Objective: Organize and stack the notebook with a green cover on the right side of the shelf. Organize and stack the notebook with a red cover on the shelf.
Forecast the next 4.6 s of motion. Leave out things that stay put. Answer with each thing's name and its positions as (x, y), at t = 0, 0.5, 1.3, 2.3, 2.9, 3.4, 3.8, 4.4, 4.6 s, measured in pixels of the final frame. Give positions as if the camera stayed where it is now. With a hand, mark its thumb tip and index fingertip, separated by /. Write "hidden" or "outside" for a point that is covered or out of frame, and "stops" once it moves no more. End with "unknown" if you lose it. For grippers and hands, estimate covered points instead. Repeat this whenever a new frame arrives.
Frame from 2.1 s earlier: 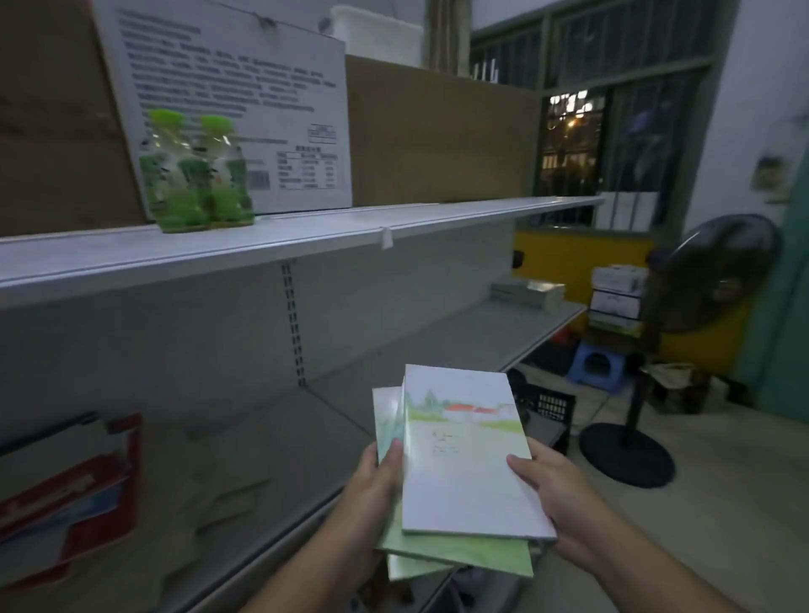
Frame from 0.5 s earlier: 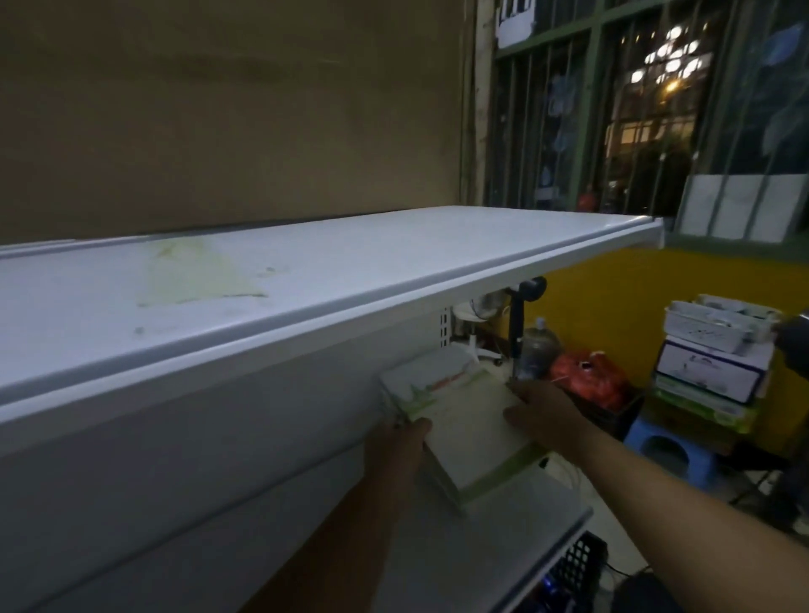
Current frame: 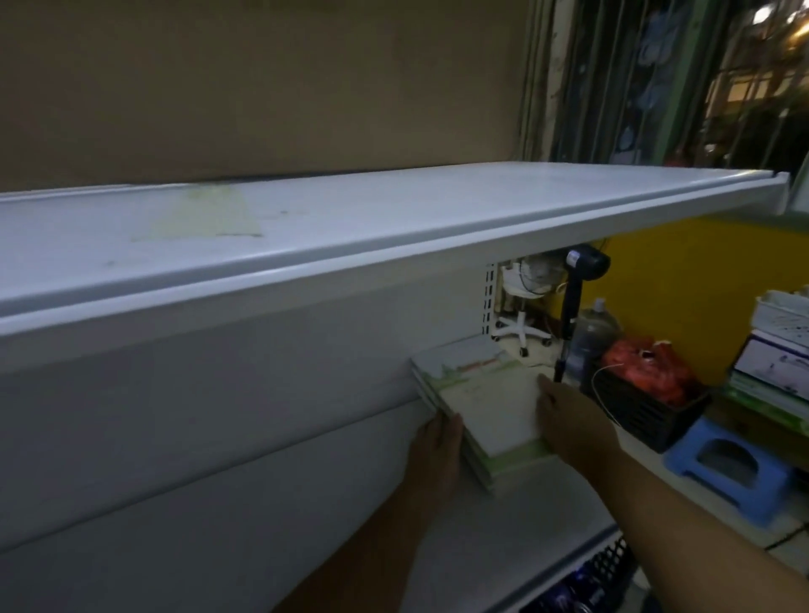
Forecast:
stack of green-covered notebooks: (484, 402) (507, 390) stops
left hand: (465, 401)/(456, 408) (98, 514)/(111, 456) unknown
right hand: (545, 392)/(542, 374) (391, 401)/(400, 367) unknown

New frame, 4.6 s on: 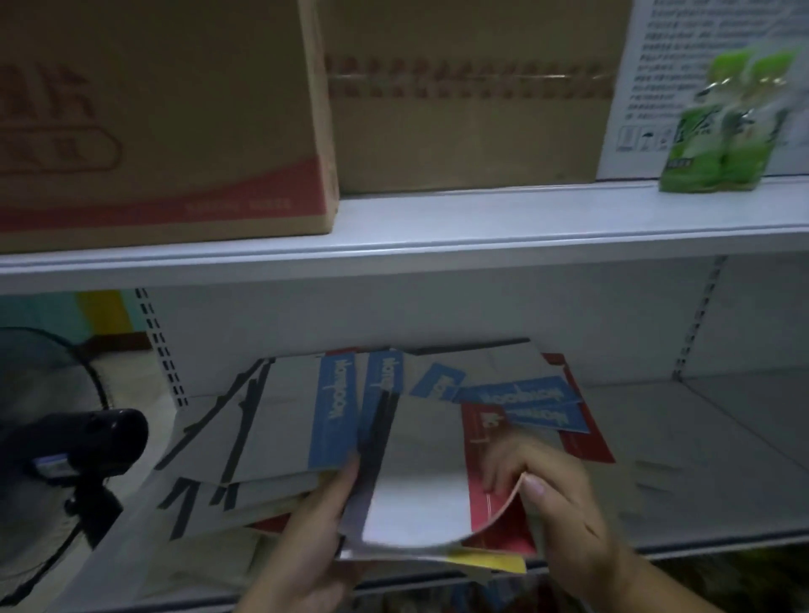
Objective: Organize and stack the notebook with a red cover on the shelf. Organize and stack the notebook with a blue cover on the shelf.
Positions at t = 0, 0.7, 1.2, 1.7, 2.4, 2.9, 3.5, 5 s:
white notebook with red band: (436, 474) outside outside outside outside outside outside outside
left hand: (393, 457)/(410, 454) outside outside outside outside outside outside (337, 489)/(312, 456)
right hand: (513, 458)/(492, 486) outside outside outside outside outside outside (423, 400)/(444, 422)

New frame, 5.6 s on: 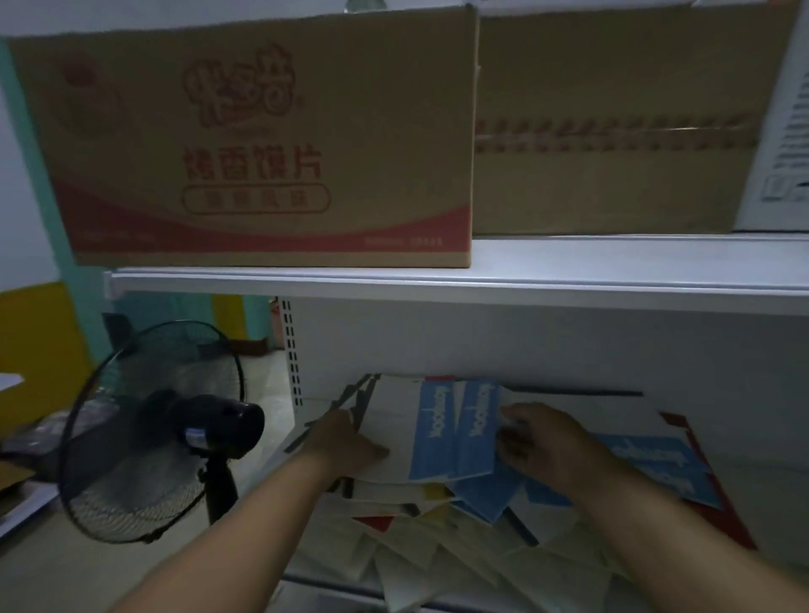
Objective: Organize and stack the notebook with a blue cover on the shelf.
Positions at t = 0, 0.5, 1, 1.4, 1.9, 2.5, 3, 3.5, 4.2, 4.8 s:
white notebook with blue band: (402, 430) (355, 428) (374, 482) (335, 503) (680, 610) hidden hidden hidden hidden hidden
white notebook with blue band: (470, 427) (494, 387) (385, 418) (353, 437) outside hidden hidden hidden hidden hidden
white notebook with blue band: (483, 493) (483, 493) (489, 433) (491, 440) (713, 506) outside outside outside outside outside
left hand: (387, 443)/(355, 420) (338, 440)/(339, 409) (351, 430)/(357, 407) (308, 450)/(324, 429) (637, 518)/(644, 508) outside outside outside outside outside
right hand: (494, 411)/(496, 414) (529, 399)/(523, 386) (440, 503)/(468, 441) (531, 420)/(516, 409) outside/(804, 517) outside outside outside outside outside

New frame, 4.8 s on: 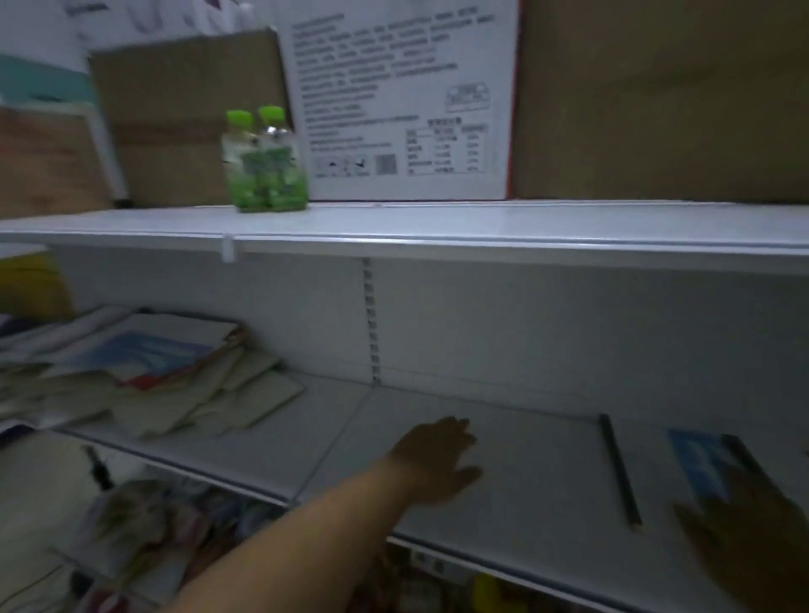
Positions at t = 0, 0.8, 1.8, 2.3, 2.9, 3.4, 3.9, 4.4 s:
white notebook with red band: (57, 328) (57, 328) (57, 328) (44, 324) (56, 316) (23, 311) (24, 312) (10, 377)
white notebook with blue band: (171, 341) (171, 341) (171, 341) (157, 321) (123, 358) (75, 346) (61, 350) (103, 349)
white notebook with blue band: (36, 329) (36, 329) (36, 329) (36, 329) (36, 329) (45, 320) outside outside
left hand: (480, 463)/(475, 422) outside (24, 336)/(28, 327) (13, 328)/(33, 322) (25, 337)/(40, 335) outside/(6, 329) outside/(5, 331) outside
right hand: (660, 494)/(692, 513) (75, 450)/(90, 424) (51, 327)/(122, 334) (78, 297)/(85, 304) (100, 341)/(129, 329) (126, 332)/(126, 344) outside (45, 350)/(54, 337)

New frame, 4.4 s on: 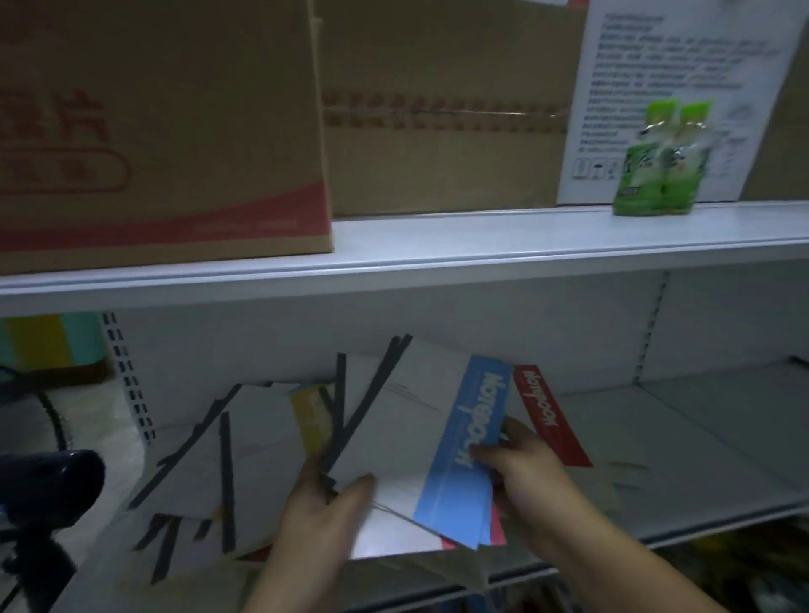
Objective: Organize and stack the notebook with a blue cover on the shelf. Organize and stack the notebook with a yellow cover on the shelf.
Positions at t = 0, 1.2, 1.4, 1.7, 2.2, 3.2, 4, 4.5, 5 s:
white notebook with blue band: (423, 436) outside outside outside outside outside hidden hidden hidden
left hand: (368, 470)/(354, 436) outside outside outside outside outside (774, 485)/(691, 456) (586, 551)/(521, 531) (397, 495)/(400, 485)
right hand: (465, 455)/(461, 430) outside outside outside outside outside (805, 532)/(739, 493) (616, 515)/(562, 497) (420, 439)/(415, 387)

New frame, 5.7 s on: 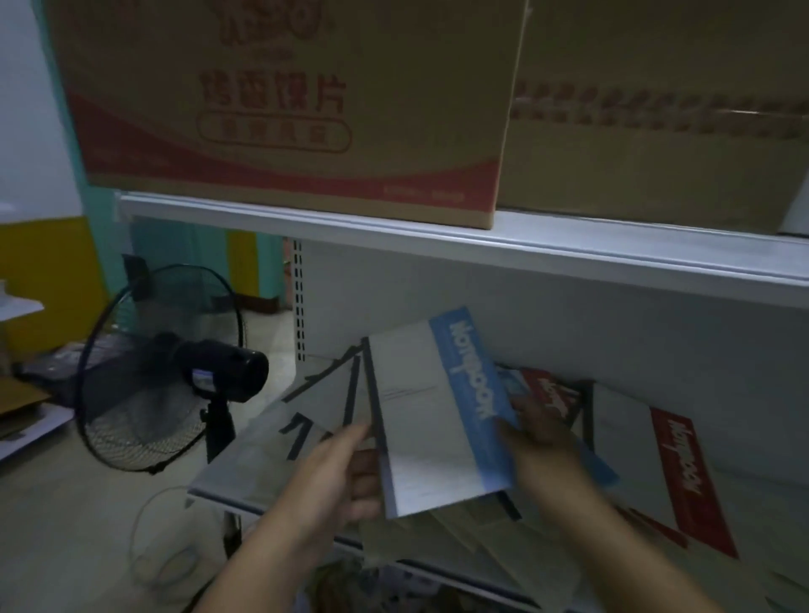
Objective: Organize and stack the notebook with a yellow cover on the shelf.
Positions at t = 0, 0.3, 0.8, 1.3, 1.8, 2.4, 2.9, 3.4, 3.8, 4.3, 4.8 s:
white notebook with blue band: (439, 411) (362, 419) (310, 443) (284, 460) (301, 539) (434, 508) (579, 476) hidden hidden hidden hidden
white notebook with yellow band: (417, 405) (417, 405) (417, 405) (407, 406) (374, 456) (386, 457) (629, 504) hidden hidden hidden hidden
white notebook with blue band: (575, 449) (575, 449) (575, 449) (575, 449) (575, 449) (496, 418) (793, 605) outside outside outside outside
left hand: (373, 420)/(396, 432) (320, 448)/(312, 414) (265, 480)/(257, 432) (239, 494)/(238, 445) (325, 476)/(324, 444) (353, 488)/(345, 434) (672, 567)/(707, 571) outside outside outside outside
right hand: (494, 414)/(488, 399) (416, 472)/(384, 408) (417, 452)/(401, 415) (442, 408)/(428, 398) (452, 517)/(415, 442) (537, 457)/(511, 412) outside outside outside outside outside

